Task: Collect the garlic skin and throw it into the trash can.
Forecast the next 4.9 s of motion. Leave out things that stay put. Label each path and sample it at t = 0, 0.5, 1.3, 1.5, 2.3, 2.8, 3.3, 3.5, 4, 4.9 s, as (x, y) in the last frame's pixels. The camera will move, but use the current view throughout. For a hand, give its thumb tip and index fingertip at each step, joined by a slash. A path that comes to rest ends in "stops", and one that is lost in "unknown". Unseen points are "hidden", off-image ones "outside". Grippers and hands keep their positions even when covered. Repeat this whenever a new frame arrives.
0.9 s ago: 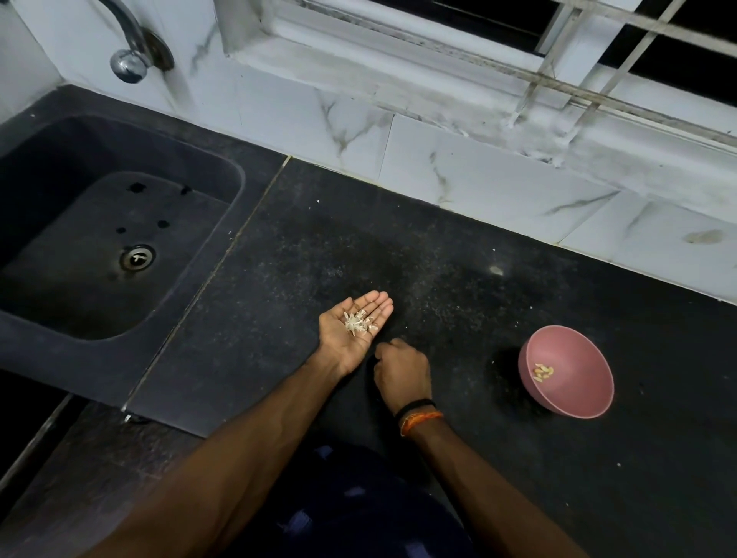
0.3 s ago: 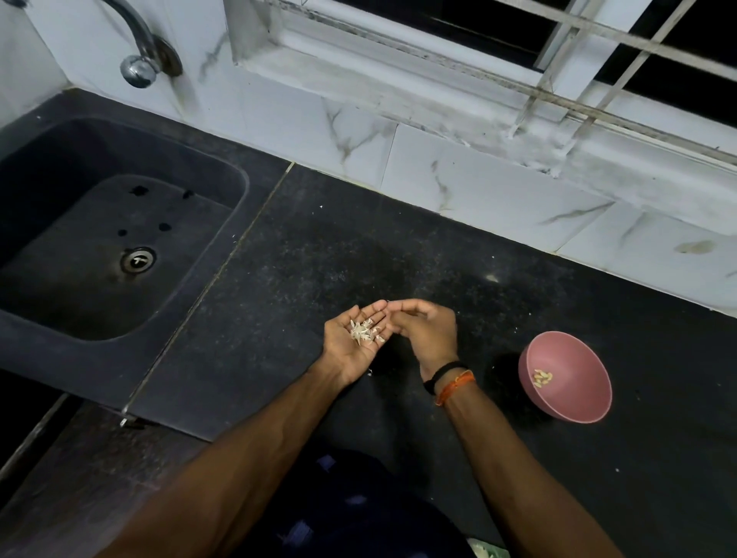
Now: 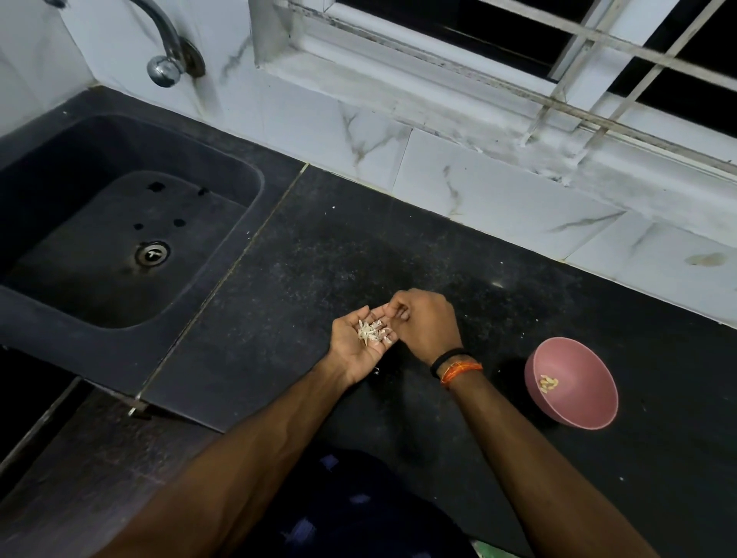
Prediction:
bunch of white garlic skins: (371, 331) (366, 339) (332, 359) (335, 365) (401, 408) (496, 522) outside outside outside outside
left hand: (372, 311)/(400, 308) (362, 317)/(388, 313) (330, 336)/(357, 328) (333, 342)/(360, 334) (402, 380)/(433, 383) (499, 486)/(530, 498) outside outside outside (503, 546)/outside
right hand: (397, 317)/(388, 316) (395, 325)/(384, 320) (376, 367)/(380, 366) (378, 377)/(380, 379) (420, 399)/(415, 401) (533, 515)/(523, 498) outside outside outside outside

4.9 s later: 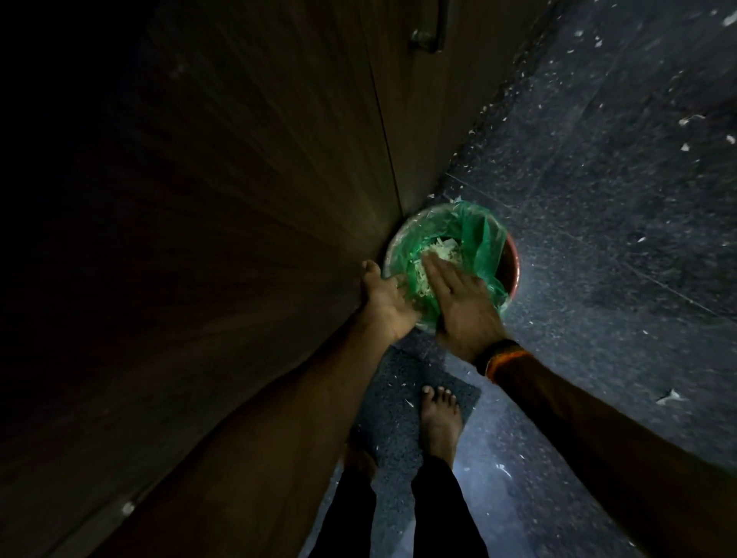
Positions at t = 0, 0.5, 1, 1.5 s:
left hand: (370, 258)/(415, 271) (366, 266)/(405, 283) (370, 248)/(411, 268) (436, 286)/(428, 263)
right hand: (434, 333)/(416, 267) (441, 304)/(433, 255) (437, 302)/(417, 259) (481, 259)/(453, 233)

